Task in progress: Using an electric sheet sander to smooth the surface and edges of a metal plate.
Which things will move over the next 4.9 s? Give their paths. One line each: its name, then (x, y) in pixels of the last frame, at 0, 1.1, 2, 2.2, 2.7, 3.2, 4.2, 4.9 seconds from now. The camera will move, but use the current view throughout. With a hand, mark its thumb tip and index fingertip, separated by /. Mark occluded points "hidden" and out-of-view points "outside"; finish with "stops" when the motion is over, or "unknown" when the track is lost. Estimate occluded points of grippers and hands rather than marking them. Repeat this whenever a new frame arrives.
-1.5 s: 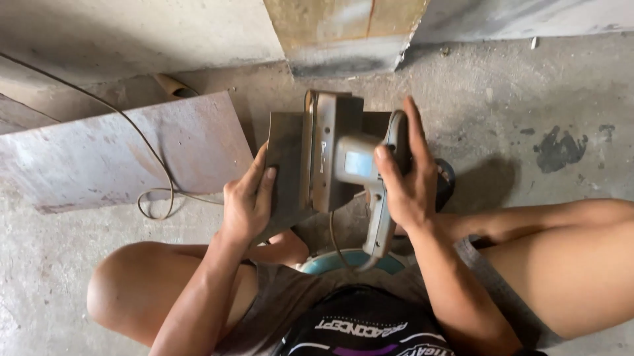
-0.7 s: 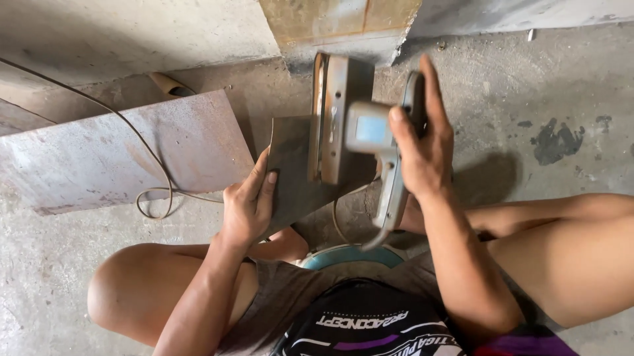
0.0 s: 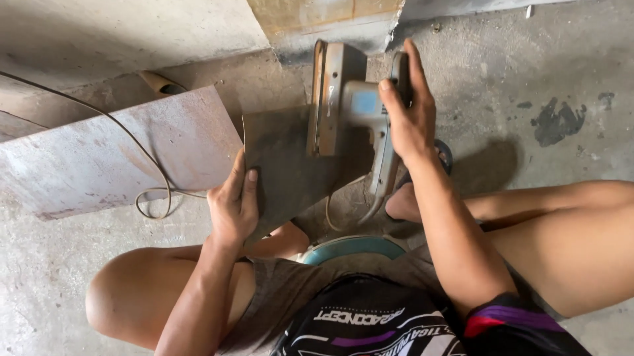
gray electric sheet sander: (357, 106) (355, 117) (353, 120) (355, 113) (366, 108) (366, 102) (362, 117) (396, 111)
right hand: (388, 86)/(412, 41) (381, 96)/(401, 55) (374, 95)/(397, 64) (377, 82)/(395, 61) (389, 75)/(405, 52) (388, 71)/(406, 43) (386, 89)/(405, 70) (428, 89)/(447, 78)

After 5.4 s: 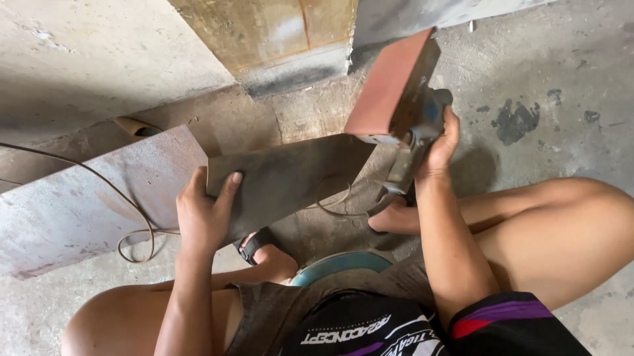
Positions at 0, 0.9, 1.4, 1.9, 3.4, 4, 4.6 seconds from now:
gray electric sheet sander: (408, 104) (347, 169) (312, 161) (317, 135) (285, 128) (268, 139) (261, 140)
dark metal plate: (282, 181) (233, 179) (238, 187) (239, 184) (211, 204) (208, 211) (206, 213)
left hand: (236, 178)/(220, 186) (175, 157)/(170, 193) (196, 174)/(186, 213) (201, 175)/(194, 216) (131, 211)/(137, 241) (134, 213)/(143, 238) (135, 212)/(142, 237)
right hand: (449, 97)/(422, 93) (357, 145)/(389, 125) (324, 141)/(361, 117) (330, 113)/(363, 99) (287, 107)/(316, 86) (269, 122)/(297, 93) (264, 123)/(291, 96)

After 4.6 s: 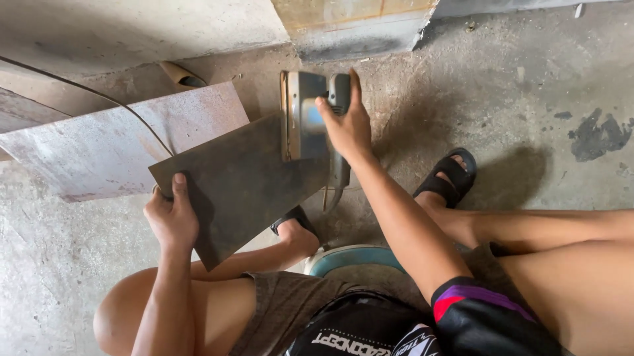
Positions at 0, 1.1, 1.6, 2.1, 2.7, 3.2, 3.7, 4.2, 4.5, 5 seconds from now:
gray electric sheet sander: (313, 117) (316, 136) (304, 152) (291, 151) (288, 123) (279, 110) (329, 142) (338, 128) (359, 104) (363, 106)
dark metal plate: (245, 183) (252, 177) (247, 178) (243, 174) (240, 179) (235, 180) (251, 175) (259, 184) stops
left hand: (179, 172)/(181, 197) (188, 169)/(188, 195) (186, 172)/(187, 200) (187, 163)/(187, 193) (184, 165)/(186, 192) (177, 166)/(185, 185) (184, 170)/(190, 199) (198, 177)/(202, 207) (195, 184)/(198, 210) (197, 190)/(201, 198)
right hand: (320, 99)/(354, 73) (321, 118)/(362, 103) (311, 144)/(348, 120) (296, 144)/(335, 112) (291, 108)/(330, 81) (286, 95)/(321, 62) (340, 128)/(374, 111) (356, 107)/(390, 90) (372, 79)/(404, 63) (375, 85)/(408, 60)

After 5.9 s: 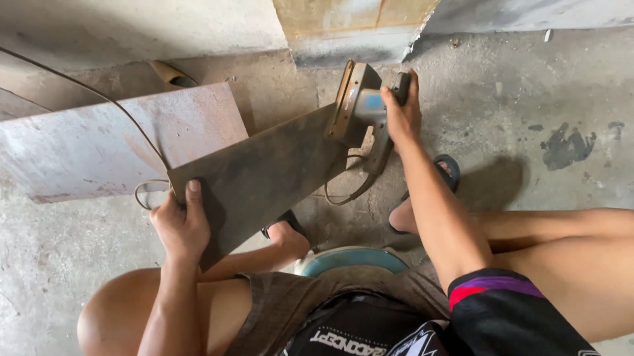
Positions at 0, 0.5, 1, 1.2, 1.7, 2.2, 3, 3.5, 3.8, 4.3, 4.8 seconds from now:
gray electric sheet sander: (367, 109) (352, 130) (352, 134) (356, 121) (338, 123) (321, 110) (324, 141) (355, 117) (354, 139) (348, 144) (362, 127)
right hand: (379, 85)/(411, 70) (367, 105)/(393, 97) (369, 115)/(397, 105) (372, 101)/(399, 95) (348, 102)/(380, 85) (333, 86)/(361, 63) (334, 122)/(356, 105) (368, 89)/(387, 78) (370, 113)/(386, 104) (359, 117)/(374, 107) (376, 104)/(391, 98)

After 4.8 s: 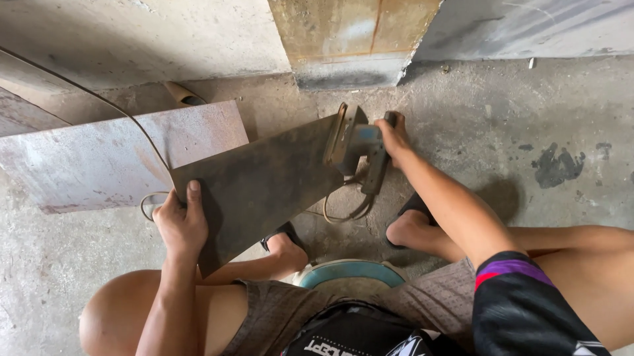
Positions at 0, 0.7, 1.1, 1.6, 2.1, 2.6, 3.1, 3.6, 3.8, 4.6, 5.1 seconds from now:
gray electric sheet sander: (359, 141) (353, 150) (345, 157) (353, 156) (349, 159) (343, 159) (332, 150) (353, 123) (366, 119) (398, 112) (426, 116)
dark metal plate: (258, 186) (255, 186) (256, 186) (256, 186) (256, 186) (255, 186) (254, 189) (258, 191) (260, 191) (265, 189) (248, 172)
left hand: (194, 182)/(194, 208) (196, 181)/(195, 209) (195, 182)/(197, 210) (192, 181)/(194, 209) (190, 181)/(191, 206) (190, 181)/(194, 207) (199, 178)/(197, 203) (211, 183)/(206, 207) (209, 184)/(204, 208) (206, 178)/(201, 205) (174, 146)/(169, 177)
right hand: (371, 119)/(386, 115) (366, 129)/(380, 125) (361, 133)/(375, 127) (362, 133)/(374, 122) (349, 138)/(359, 121) (347, 141)/(356, 121) (340, 132)/(354, 115) (365, 106)/(385, 94) (382, 103)/(403, 91) (425, 102)/(449, 104) (455, 119)/(440, 113)

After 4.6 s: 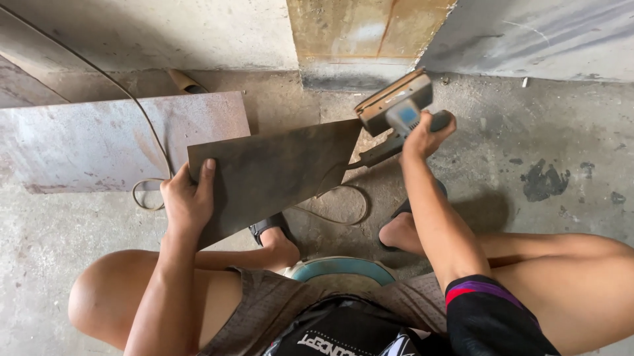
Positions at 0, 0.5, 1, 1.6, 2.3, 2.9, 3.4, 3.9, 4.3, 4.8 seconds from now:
gray electric sheet sander: (400, 112) (426, 119) (431, 127) (384, 154) (310, 151) (309, 149) (348, 146) (325, 152) (271, 164) (318, 157)
dark metal plate: (267, 176) (249, 162) (242, 170) (242, 167) (254, 153) (252, 160) (261, 167) (261, 170) (240, 180) (253, 176)
left hand: (210, 161)/(203, 188) (176, 130)/(169, 160) (163, 143)/(164, 172) (164, 134)/(163, 155) (201, 118)/(197, 143) (201, 132)/(198, 154) (205, 155)/(206, 177) (206, 155)/(205, 175) (190, 168)/(204, 172) (201, 166)/(200, 178)
right hand: (426, 104)/(449, 107) (454, 123)/(439, 117) (453, 123)/(437, 116) (397, 128)/(392, 129) (318, 136)/(340, 127) (316, 136)/(337, 127) (362, 132)/(377, 134) (334, 138)/(351, 133) (280, 153)/(305, 133) (325, 143)/(341, 134)

